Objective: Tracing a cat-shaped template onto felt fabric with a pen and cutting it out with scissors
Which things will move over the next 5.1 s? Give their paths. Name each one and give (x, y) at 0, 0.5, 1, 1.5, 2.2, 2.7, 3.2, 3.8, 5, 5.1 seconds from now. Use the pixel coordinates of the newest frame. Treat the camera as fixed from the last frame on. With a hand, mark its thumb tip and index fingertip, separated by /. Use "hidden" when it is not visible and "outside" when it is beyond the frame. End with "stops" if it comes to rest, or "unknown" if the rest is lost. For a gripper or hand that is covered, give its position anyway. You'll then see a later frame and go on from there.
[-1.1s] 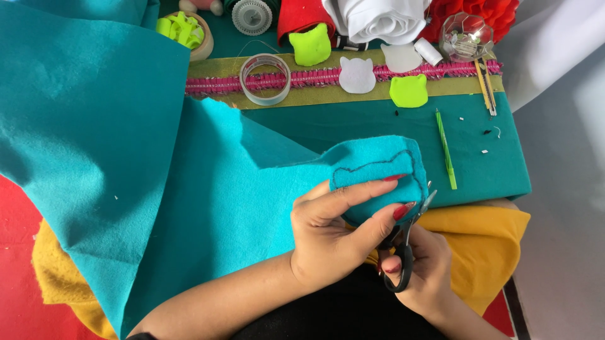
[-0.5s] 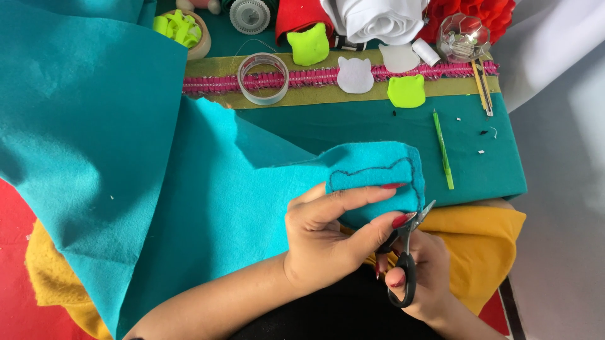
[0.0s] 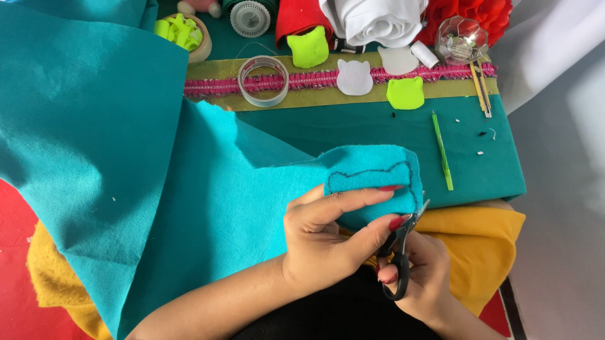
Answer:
black-handled scissors: (402, 246) (403, 247) (410, 250) (417, 250) (417, 250) (421, 254) (416, 247) (414, 244) (420, 250) (420, 250)
large turquoise felt sheet: (228, 196) (227, 197) (229, 198) (237, 196) stops
left hand: (396, 219)/(384, 193) (396, 224)/(385, 195) (396, 220)/(388, 197) (405, 222)/(398, 180) (404, 221)/(394, 181) (406, 223)/(406, 187) (402, 223)/(394, 182) (403, 223)/(398, 184) (406, 223)/(403, 191) (405, 224)/(403, 192)
right hand: (385, 272)/(387, 263) (385, 272)/(390, 265) (397, 275)/(412, 278) (410, 278)/(402, 275) (408, 280)/(406, 277) (421, 286)/(396, 278) (411, 276)/(400, 270) (402, 273)/(389, 256) (412, 279)/(392, 270) (412, 278)/(394, 271)

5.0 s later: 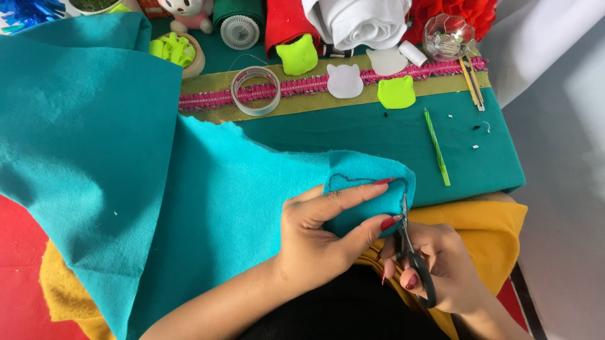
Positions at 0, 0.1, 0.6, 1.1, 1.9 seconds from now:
right hand: (400, 274)/(385, 267) (400, 273)/(386, 268) (400, 272)/(387, 263) (406, 275)/(410, 277) (404, 267)/(379, 260)

